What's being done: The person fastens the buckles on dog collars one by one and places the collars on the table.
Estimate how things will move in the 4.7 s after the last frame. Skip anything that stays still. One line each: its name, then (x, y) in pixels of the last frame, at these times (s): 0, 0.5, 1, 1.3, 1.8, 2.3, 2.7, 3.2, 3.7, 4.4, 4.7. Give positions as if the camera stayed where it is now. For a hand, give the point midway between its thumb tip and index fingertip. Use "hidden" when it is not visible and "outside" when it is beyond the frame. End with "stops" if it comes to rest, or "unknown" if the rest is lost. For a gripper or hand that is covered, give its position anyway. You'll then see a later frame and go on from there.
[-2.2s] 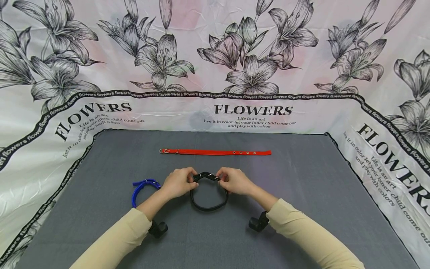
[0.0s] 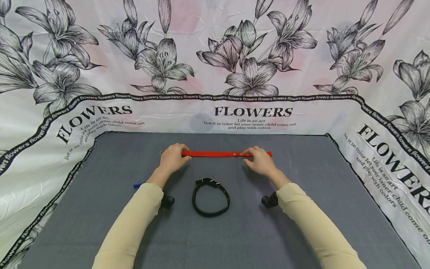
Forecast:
red dog collar: (216, 155) (216, 154) (216, 158) (216, 159) (216, 155) (214, 153) (213, 153) (212, 159) (214, 163) (213, 167) (215, 167)
left hand: (194, 154) (185, 153) (184, 157) (183, 158) (182, 155) (176, 153) (174, 151) (176, 146) (176, 137) (191, 136) (197, 137)
right hand: (246, 157) (256, 154) (258, 158) (258, 159) (260, 155) (260, 153) (259, 153) (253, 153) (256, 136) (242, 139) (233, 143)

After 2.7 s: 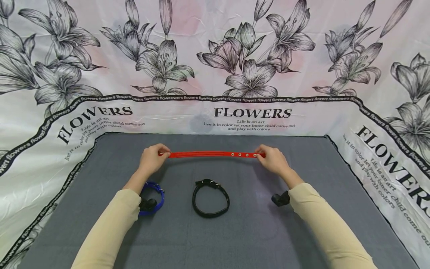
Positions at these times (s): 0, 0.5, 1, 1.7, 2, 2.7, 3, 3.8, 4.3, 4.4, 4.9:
red dog collar: (213, 154) (211, 159) (213, 163) (213, 168) (215, 168) (218, 169) (220, 171) (217, 173) (214, 173) stops
left hand: (174, 152) (176, 147) (176, 138) (191, 137) (197, 137) (207, 143) (213, 148) (215, 150) stops
right hand: (259, 154) (253, 154) (255, 137) (241, 140) (233, 144) (222, 150) unknown

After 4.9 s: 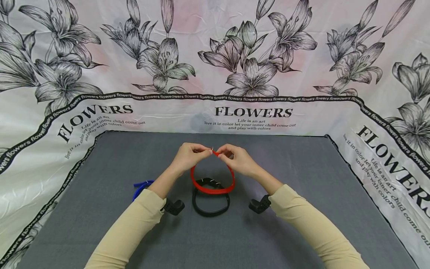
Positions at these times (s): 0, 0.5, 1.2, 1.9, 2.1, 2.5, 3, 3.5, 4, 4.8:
red dog collar: (213, 173) (214, 173) (214, 171) (215, 171) (215, 170) (217, 172) (218, 172) (218, 171) (219, 173) (222, 172)

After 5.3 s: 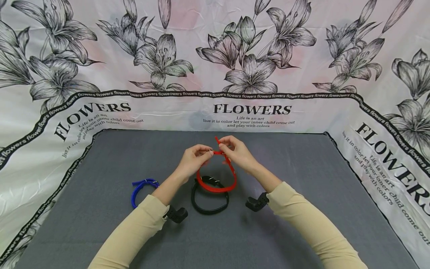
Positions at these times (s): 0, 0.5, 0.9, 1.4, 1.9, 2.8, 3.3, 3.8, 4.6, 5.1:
left hand: (216, 151) (218, 152) (219, 151) (219, 151) (216, 148) (210, 144) (210, 145) (214, 147) (220, 157) (220, 157)
right hand: (222, 144) (223, 149) (223, 153) (221, 153) (220, 155) (223, 152) (221, 151) (221, 155) (222, 151) (222, 151)

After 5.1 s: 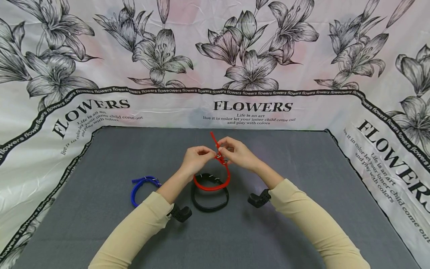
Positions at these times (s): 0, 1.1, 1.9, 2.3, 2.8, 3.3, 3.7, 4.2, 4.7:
right hand: (221, 148) (220, 150) (223, 146) (223, 147) (224, 148) (224, 144) (225, 148) (226, 153) (225, 157)

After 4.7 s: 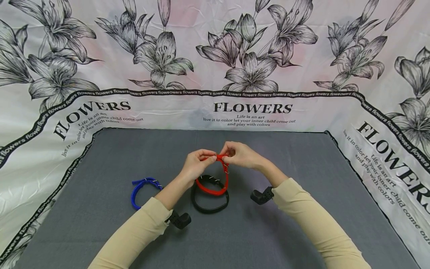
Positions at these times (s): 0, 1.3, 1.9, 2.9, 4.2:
red dog collar: (212, 175) (216, 174) (216, 174) (225, 169) (263, 186)
left hand: (220, 155) (221, 155) (218, 153) (219, 155) (250, 176)
right hand: (225, 158) (226, 157) (225, 154) (235, 158) (268, 173)

